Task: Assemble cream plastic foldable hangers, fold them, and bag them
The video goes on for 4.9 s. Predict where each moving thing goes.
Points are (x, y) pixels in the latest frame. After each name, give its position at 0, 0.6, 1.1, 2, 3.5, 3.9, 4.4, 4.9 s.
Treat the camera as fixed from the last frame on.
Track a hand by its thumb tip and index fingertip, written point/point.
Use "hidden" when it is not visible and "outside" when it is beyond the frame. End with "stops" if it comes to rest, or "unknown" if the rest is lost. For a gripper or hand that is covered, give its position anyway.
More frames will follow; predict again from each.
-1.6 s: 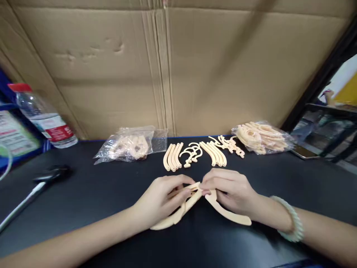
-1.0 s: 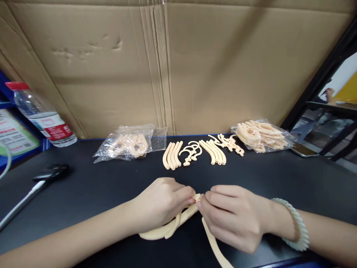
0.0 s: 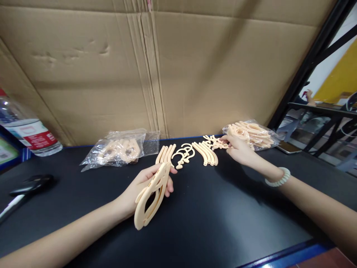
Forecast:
cream hanger main arm: (145, 197) (157, 190) (163, 191) (170, 179) (166, 180) (166, 179) (167, 180) (171, 187)
cream curved hanger arm: (158, 201) (175, 192) (177, 191) (191, 192) (210, 158) (216, 154) (214, 154) (210, 153)
cream hanger end extension: hidden (162, 176) (167, 175) (172, 164) (168, 162) (167, 161) (170, 162) (177, 168)
cream hanger hook: (153, 203) (170, 193) (175, 192) (182, 178) (177, 176) (177, 176) (179, 177) (187, 178)
left hand: (171, 175)/(176, 174) (167, 168)/(171, 165) (167, 162)/(174, 160) (177, 173)/(179, 171) (172, 168)/(174, 174) (173, 169)/(174, 175) (174, 169)/(178, 173) (180, 175)/(177, 183)
right hand: (229, 149)/(219, 141) (229, 146)/(220, 146) (190, 212)/(179, 205) (190, 193)/(194, 195) (203, 162)/(201, 160) (214, 164)/(211, 154) (208, 161)/(203, 155) (194, 201)/(187, 200)

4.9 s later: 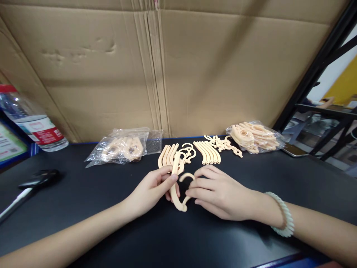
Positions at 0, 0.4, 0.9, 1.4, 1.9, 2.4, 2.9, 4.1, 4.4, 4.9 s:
cream hanger main arm: (173, 186) (174, 191) (169, 188) (177, 186) (187, 198) (181, 194) (156, 193) (159, 191) (170, 188) (173, 190)
cream hanger end extension: (180, 167) (184, 170) (211, 181) (215, 204) (216, 212) (190, 211) (202, 186) hidden hidden hidden
cream hanger hook: (190, 177) (201, 201) (192, 209) (173, 217) (167, 225) (162, 226) (147, 207) (181, 191) (191, 174) (200, 167)
left hand: (183, 175)/(180, 182) (184, 177)/(186, 179) (182, 178)/(186, 182) (180, 188)/(186, 181) (181, 199)/(174, 205) (181, 197)/(170, 203) (173, 169)/(171, 184) (170, 164)/(165, 171) (172, 172)/(163, 172) (174, 179)/(168, 180)
right hand: (197, 201)/(189, 199) (198, 191)/(187, 175) (201, 167)/(200, 165) (197, 190)/(193, 198) (194, 201)/(197, 216) (201, 210)/(197, 209) (207, 182)/(198, 185) (208, 178)/(197, 178) (204, 184)/(196, 176) (200, 194)/(196, 190)

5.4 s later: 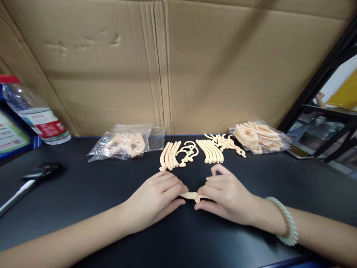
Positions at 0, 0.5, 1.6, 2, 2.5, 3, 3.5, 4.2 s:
cream hanger main arm: (185, 194) (185, 205) (144, 176) (149, 164) (162, 154) (163, 151) (162, 150) (162, 146)
cream hanger hook: (204, 197) (195, 209) (215, 181) (215, 177) (230, 151) (196, 144) (196, 144) hidden
small bunch of cream hanger arms: (170, 155) (170, 155) (170, 155) (170, 155) (170, 155) (170, 155) (170, 155) (175, 144)
left hand: (184, 199)/(187, 197) (187, 209)/(181, 212) (177, 195)/(184, 196) (165, 184)/(163, 189) (164, 173)/(167, 164) (165, 173)/(169, 171) (168, 175)/(174, 168) (172, 179)/(176, 157)
right hand: (196, 204)/(202, 199) (193, 215)/(202, 210) (201, 184)/(205, 189) (204, 181)/(206, 185) (223, 170)/(217, 166) (207, 171)/(200, 170) (206, 178)/(200, 178) (206, 178)/(200, 177)

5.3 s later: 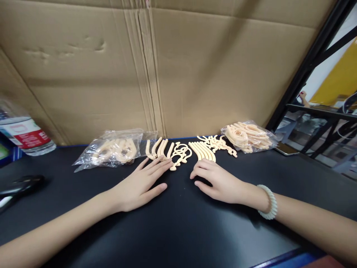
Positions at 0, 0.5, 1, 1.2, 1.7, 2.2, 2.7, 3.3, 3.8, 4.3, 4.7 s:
cream hanger main arm: (148, 150) (146, 148) (143, 148) (143, 148) (143, 148) (143, 148) (143, 148) (143, 148) (143, 150) (142, 155) (171, 183)
cream hanger hook: hidden hidden hidden hidden hidden hidden hidden hidden (175, 146) (180, 134) (195, 166)
small bunch of cream hanger arms: (161, 148) (156, 147) (153, 149) stops
bunch of cream hanger hooks: (181, 154) (181, 154) (179, 153) (178, 143) (173, 143) stops
large bunch of cream hanger arms: (203, 151) (203, 151) (203, 151) (203, 151) (198, 147) (197, 144) (195, 145) (192, 144) stops
pile of cream hanger extensions: (217, 144) (217, 144) (217, 144) (217, 144) (217, 144) (212, 137) (212, 140) stops
left hand: (166, 186)/(175, 164) (162, 178)/(164, 159) (160, 178)/(166, 162) (159, 178)/(164, 164) (159, 177)/(164, 167) (158, 177)/(164, 168) (159, 177)/(163, 168) (158, 175)/(161, 162) (152, 170)/(153, 154) (148, 171)/(152, 166) (171, 206)/(185, 191)
right hand: (197, 182)/(192, 182) (197, 182)/(191, 181) (177, 193)/(169, 175) (172, 169)/(170, 161) (196, 161)/(197, 158) (203, 152)/(205, 150) (218, 151)/(217, 149) (199, 158)/(193, 157) (176, 155)/(172, 150) (179, 140)/(178, 141) (193, 171)/(193, 168)

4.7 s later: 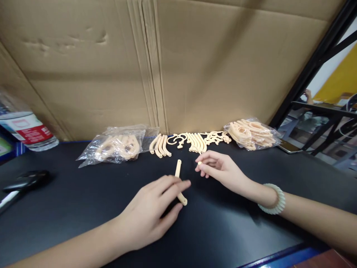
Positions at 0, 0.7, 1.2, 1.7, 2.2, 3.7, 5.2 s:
cream hanger main arm: (178, 179) (175, 179) (175, 177) (166, 175) (171, 192) (170, 181) (163, 173)
cream hanger hook: (201, 162) (204, 155) (212, 153) (209, 157) (200, 166) (195, 168) (183, 160)
left hand: (177, 202)/(192, 187) (174, 188)/(176, 193) (170, 181)/(174, 174) (171, 173)/(165, 172) (176, 193)/(175, 194) (184, 185)/(177, 175) (177, 175)/(172, 174)
right hand: (200, 167)/(198, 164) (202, 165)/(207, 162) (202, 165)/(205, 163) (198, 171)/(199, 170) (196, 183)/(199, 185) (192, 186)/(191, 183) (216, 144)/(211, 143)

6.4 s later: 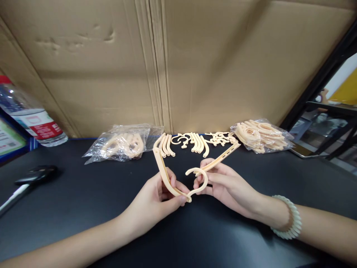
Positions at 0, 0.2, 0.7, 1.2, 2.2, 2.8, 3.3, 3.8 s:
cream hanger main arm: (166, 181) (165, 179) (161, 176) (162, 177) (165, 183) (169, 176) (178, 172) (176, 173)
cream hanger hook: (201, 177) (200, 176) (188, 176) (183, 177) (188, 177) (184, 164) (184, 160) (188, 158)
cream curved hanger arm: (219, 159) (212, 160) (212, 173) (203, 177) (203, 179) (213, 170) (206, 169) (204, 171)
left hand: (189, 197)/(173, 188) (189, 197)/(171, 187) (187, 195)/(169, 185) (188, 198)/(169, 188) (191, 201)/(172, 190) (159, 161)/(145, 148) (174, 187)/(181, 176) (168, 183)/(174, 178)
right hand: (203, 174)/(203, 170) (205, 173)/(206, 170) (195, 192)/(200, 188) (193, 197)/(192, 194) (192, 202)/(192, 196) (218, 156)/(220, 148) (210, 172)/(202, 170) (209, 172)/(203, 173)

